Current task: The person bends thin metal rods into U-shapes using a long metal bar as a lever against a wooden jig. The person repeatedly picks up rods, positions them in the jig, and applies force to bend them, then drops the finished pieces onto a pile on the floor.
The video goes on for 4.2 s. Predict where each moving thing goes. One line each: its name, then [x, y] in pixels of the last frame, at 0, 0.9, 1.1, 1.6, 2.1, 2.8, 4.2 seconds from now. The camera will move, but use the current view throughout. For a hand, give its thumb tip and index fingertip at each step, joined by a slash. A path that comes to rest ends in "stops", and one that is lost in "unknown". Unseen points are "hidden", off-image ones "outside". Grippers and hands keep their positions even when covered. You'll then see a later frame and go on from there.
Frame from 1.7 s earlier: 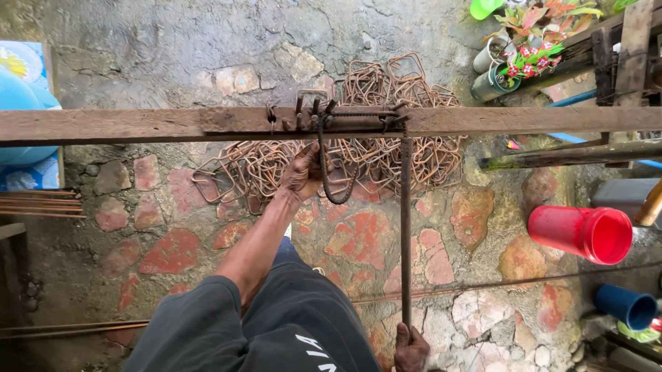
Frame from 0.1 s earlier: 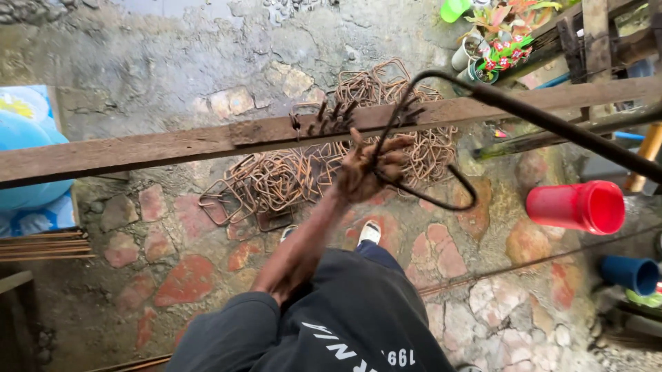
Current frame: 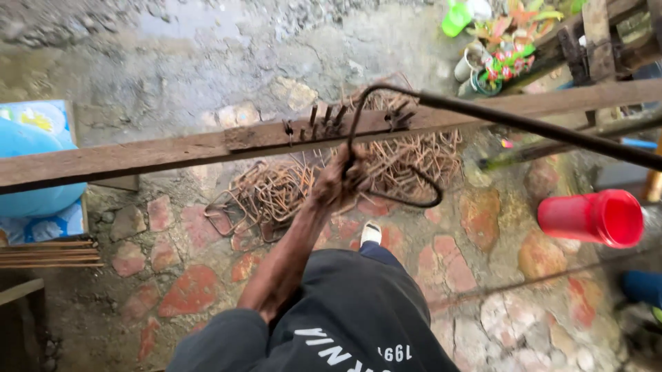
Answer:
bent steel rebar rod: [383, 147] [367, 158] [368, 160] [371, 166] [371, 166] [371, 162] [379, 161]
long metal lever pipe: hidden [498, 94] [497, 99] [482, 109] [496, 107] [499, 99] [491, 88]
left hand: [343, 145]/[365, 152] [341, 161]/[354, 160] [341, 161]/[354, 161] [341, 163]/[352, 164] [344, 161]/[353, 168] [345, 158]/[355, 164] [352, 153]/[361, 163]

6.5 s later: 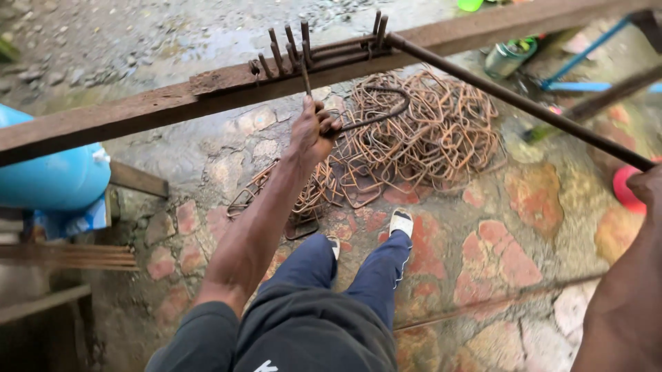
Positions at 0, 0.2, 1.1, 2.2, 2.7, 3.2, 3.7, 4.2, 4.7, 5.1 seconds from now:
bent steel rebar rod: [341, 91] [341, 95] [348, 85] [346, 86] [354, 66] outside [383, 64] [371, 65] [361, 46] [367, 17]
long metal lever pipe: [522, 103] [513, 134] [427, 178] hidden hidden [487, 212] [482, 164] [454, 152] [440, 117] [442, 137]
left hand: [306, 98]/[319, 105] [306, 91]/[321, 103] [309, 93]/[323, 105] [301, 98]/[314, 115] [300, 76]/[307, 82] outside [386, 94]/[396, 91] [322, 90]/[340, 91] [297, 66]/[302, 63] [300, 40]/[300, 25]
right hand: [633, 171]/[643, 173] [603, 251]/[616, 252] [440, 301]/[446, 326] unknown

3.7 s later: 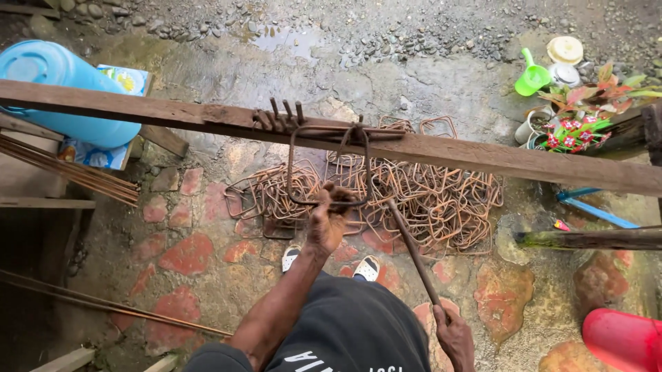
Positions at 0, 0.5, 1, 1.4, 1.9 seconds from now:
bent steel rebar rod: [331, 165] [324, 160] [321, 144] [327, 129] [356, 70]
long metal lever pipe: [416, 260] [388, 243] [380, 214] [377, 230] [448, 218]
left hand: [321, 190]/[335, 188] [278, 164]/[293, 170] [269, 138]/[268, 141] [268, 128]/[274, 116] [300, 75]/[312, 92]
right hand: [436, 307]/[436, 311] [405, 297]/[406, 297] [394, 289]/[392, 284] [396, 294]/[401, 291] [439, 290]/[438, 291]

